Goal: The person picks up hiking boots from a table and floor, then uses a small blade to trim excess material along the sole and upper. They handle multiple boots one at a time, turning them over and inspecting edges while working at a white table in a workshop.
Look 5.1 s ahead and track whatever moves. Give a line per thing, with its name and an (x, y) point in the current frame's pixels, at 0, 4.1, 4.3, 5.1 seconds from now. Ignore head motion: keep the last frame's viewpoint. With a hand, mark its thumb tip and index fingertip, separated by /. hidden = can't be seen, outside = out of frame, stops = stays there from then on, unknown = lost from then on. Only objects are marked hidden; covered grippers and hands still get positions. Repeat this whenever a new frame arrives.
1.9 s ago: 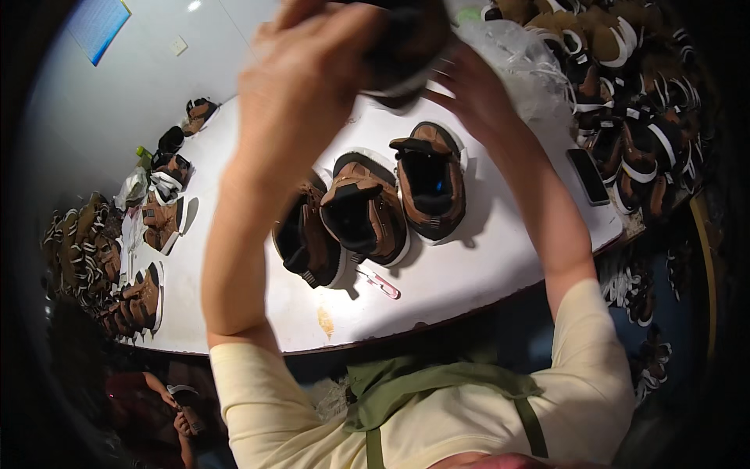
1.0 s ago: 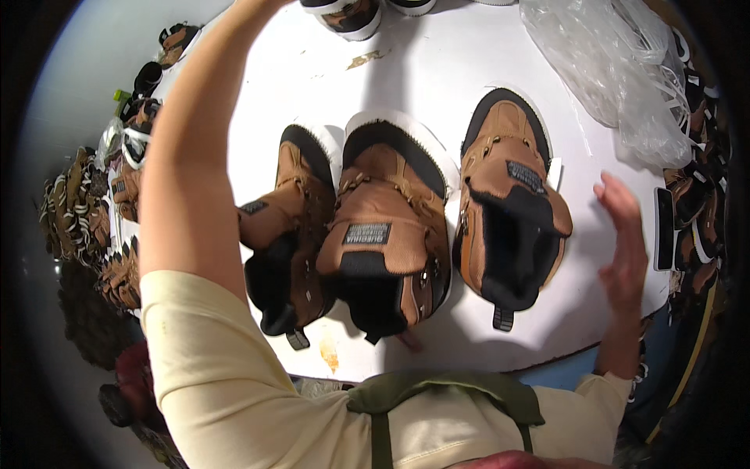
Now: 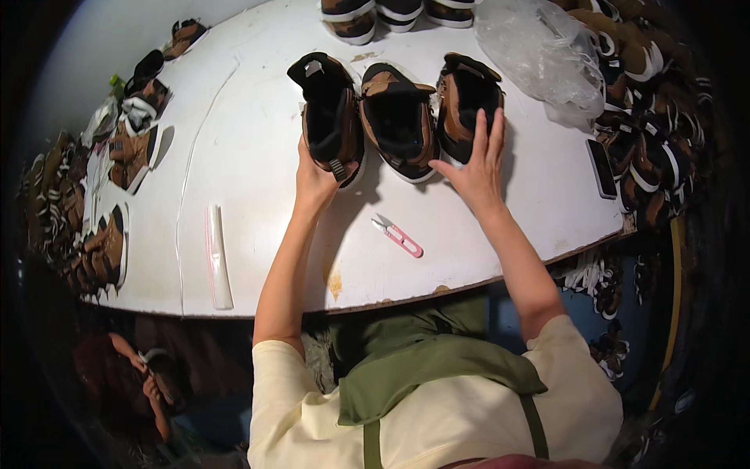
brown hiking boot: (330, 120) (360, 54) stops
brown hiking boot: (398, 121) (414, 54) stops
brown hiking boot: (469, 108) (466, 46) stops
pink thread snips: (398, 237) (386, 227) (412, 205) (547, 132)
long clear plastic packet: (219, 257) (219, 257) (219, 257) (212, 215)
right hand: (433, 164)/(482, 111) (392, 241)/(389, 230) (421, 213)/(421, 209) (534, 167)/(533, 148)

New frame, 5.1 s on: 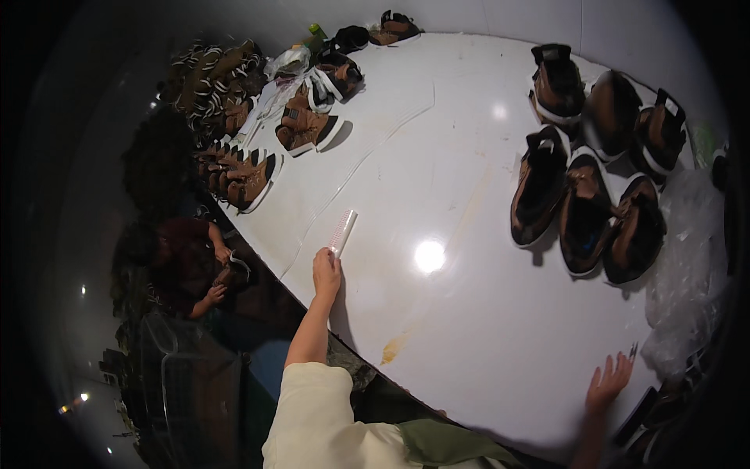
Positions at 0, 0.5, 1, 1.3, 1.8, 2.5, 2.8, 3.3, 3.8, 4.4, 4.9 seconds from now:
brown boot upper with white edge: hidden hidden hidden hidden hidden hidden hidden hidden hidden outside (503, 460)
left hand: (337, 260)/(330, 251) (445, 389)/(438, 377) outside outside outside outside outside outside outside outside (518, 454)/(521, 447)
right hand: (601, 371)/(613, 357) (567, 381)/(567, 367) (571, 352)/(561, 342) (556, 340)/(546, 328) outside outside outside outside outside outside outside

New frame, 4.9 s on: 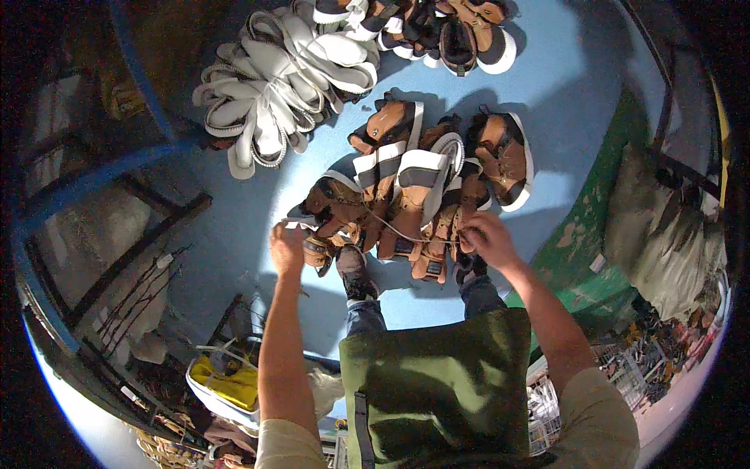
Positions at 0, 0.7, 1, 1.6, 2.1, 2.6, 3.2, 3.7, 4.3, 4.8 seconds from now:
bundle of brown boot uppers: (398, 193) (407, 200) (407, 200) (408, 176) (399, 189) (421, 209) (255, 333) (103, 448) (124, 442) (106, 411)
brown boot upper with white edge: (504, 158) (525, 172) (534, 215) (494, 216) (492, 231) (503, 211) (399, 258) (60, 372) (95, 384) (82, 370)
brown boot upper with white edge: (314, 249) (309, 252) (268, 266) (374, 227) (372, 244) (394, 274) (298, 413) outside (160, 453) (138, 409)
white string: (410, 234) (403, 244) (403, 244) hidden hidden hidden hidden hidden hidden (132, 405)
left hand: (299, 227)/(287, 223) (289, 235)/(280, 235) (234, 276)/(241, 277) (344, 183)/(318, 169) (363, 164)/(351, 151) (390, 187)/(383, 181) (210, 339)/(207, 323) unknown
right hand: (467, 234)/(468, 224) (534, 188)/(541, 188) (557, 229)/(545, 225) (496, 230)/(485, 229) (483, 251)/(474, 247) (486, 246)/(477, 244) (379, 291)/(365, 279) (113, 426)/(120, 414) (107, 406)/(117, 398) (83, 384)/(94, 382)

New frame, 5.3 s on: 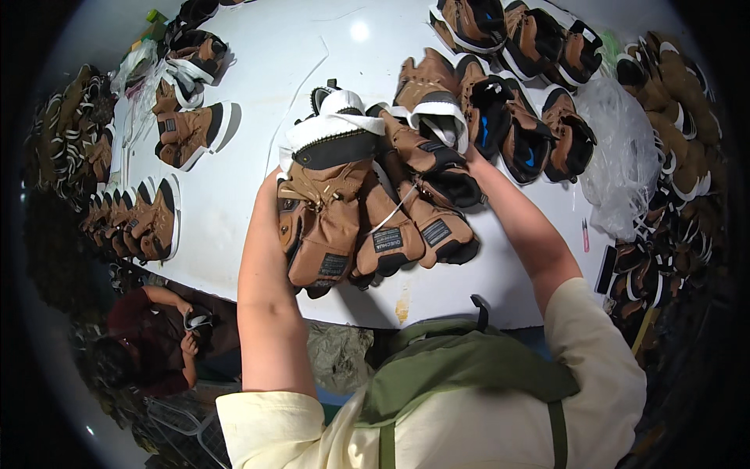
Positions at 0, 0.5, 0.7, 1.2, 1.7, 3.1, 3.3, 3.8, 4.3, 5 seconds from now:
brown hiking boot: (482, 108) (482, 108) (482, 108) (482, 108) (482, 108) (482, 108) (482, 108) (472, 109) (478, 66) (478, 59)
brown hiking boot: (523, 135) (523, 135) (523, 135) (523, 135) (523, 135) (523, 135) (523, 135) (525, 119) (524, 79) (525, 78)
brown hiking boot: (567, 136) (567, 136) (567, 136) (567, 136) (567, 136) (569, 133) (569, 135) (563, 125) (561, 80) (560, 80)
bundle of brown boot uppers: (393, 199) (390, 196) (386, 198) (382, 207) (378, 203) (380, 216) stops
brown boot upper with white edge: (430, 100) (434, 93) (434, 93) (434, 93) (434, 93) (434, 93) (434, 93) (434, 93) (440, 78) (450, 83)
brown boot upper with white edge: (322, 205) (289, 208) (282, 211) (290, 217) (281, 207) (355, 176) stops
white string: (393, 212) (372, 200) (369, 198) (373, 219) (359, 215) hidden hidden hidden hidden hidden
left hand: (294, 149)/(288, 153) (241, 187)/(257, 186) (227, 209)/(245, 195) (256, 238)/(245, 215) (266, 236)/(242, 205) (349, 259)/(315, 192) (518, 247)/(531, 185) (480, 155)/(466, 146) (488, 104)/(476, 93) (545, 247)/(558, 214)
right hand: (439, 133)/(424, 147) (453, 168)/(443, 151) (434, 165)/(420, 144) (455, 198)/(446, 185) (428, 178)/(425, 177) (537, 161)/(559, 148) (522, 187)/(555, 153) (520, 171)/(545, 138) (534, 118)/(551, 88) (484, 94)/(476, 83)

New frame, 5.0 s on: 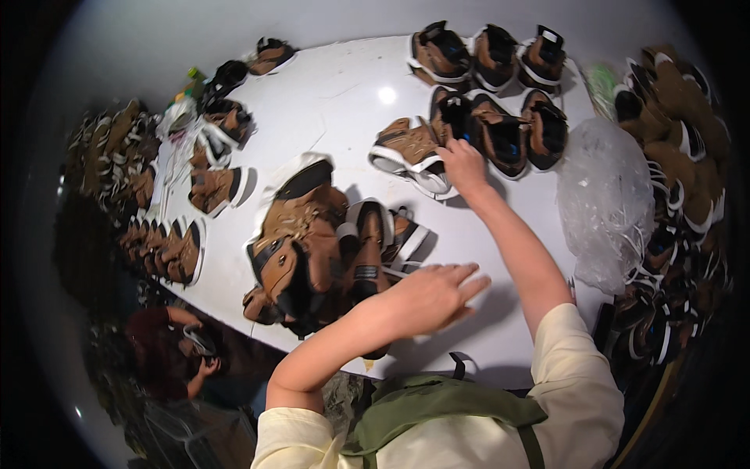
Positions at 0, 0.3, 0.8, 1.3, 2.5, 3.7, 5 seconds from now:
bundle of brown boot uppers: (349, 267) (349, 267) (349, 267) (349, 267) (345, 289) (348, 304) (339, 306)
brown boot upper with white edge: (412, 155) (458, 214) (479, 229) (481, 252) stops
brown boot upper with white edge: (295, 240) (295, 240) (293, 234) (225, 260) (374, 241) (350, 230) (350, 230)
left hand: (467, 310)/(483, 277) (239, 244)/(236, 226) (253, 210)/(258, 210) (203, 265)/(212, 256) (381, 294)/(387, 277) (355, 343)/(381, 330) (325, 281)/(314, 255)
right hand: (448, 161)/(440, 151) (527, 216)/(514, 202) (537, 248)/(529, 236) (430, 264)/(423, 252) (375, 261)/(371, 253) (393, 272)/(383, 269) (388, 266)/(380, 274)

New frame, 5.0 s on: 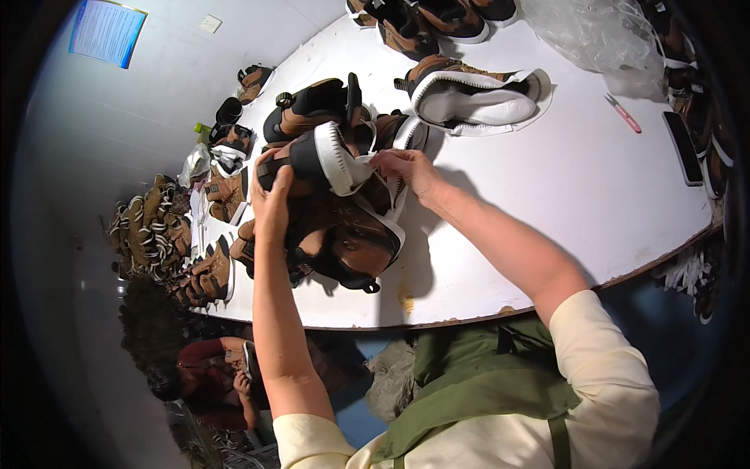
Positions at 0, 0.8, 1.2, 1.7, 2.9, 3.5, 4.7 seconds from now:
bundle of brown boot uppers: (334, 217) (333, 214) (324, 220) (334, 206) (319, 222) (322, 224) (313, 227)
white string: hidden (397, 169) (398, 193) (434, 204) (598, 213) (468, 164) hidden
left hand: (289, 165)/(279, 150) (308, 164)/(295, 153) (318, 168)/(301, 152) (327, 161)/(306, 148) (340, 167)/(313, 142) (378, 191)/(360, 153) (478, 257)/(479, 233)
right hand: (379, 153)/(376, 169) (397, 173)/(398, 164) (384, 183)/(380, 186) (488, 210)/(478, 216) unknown

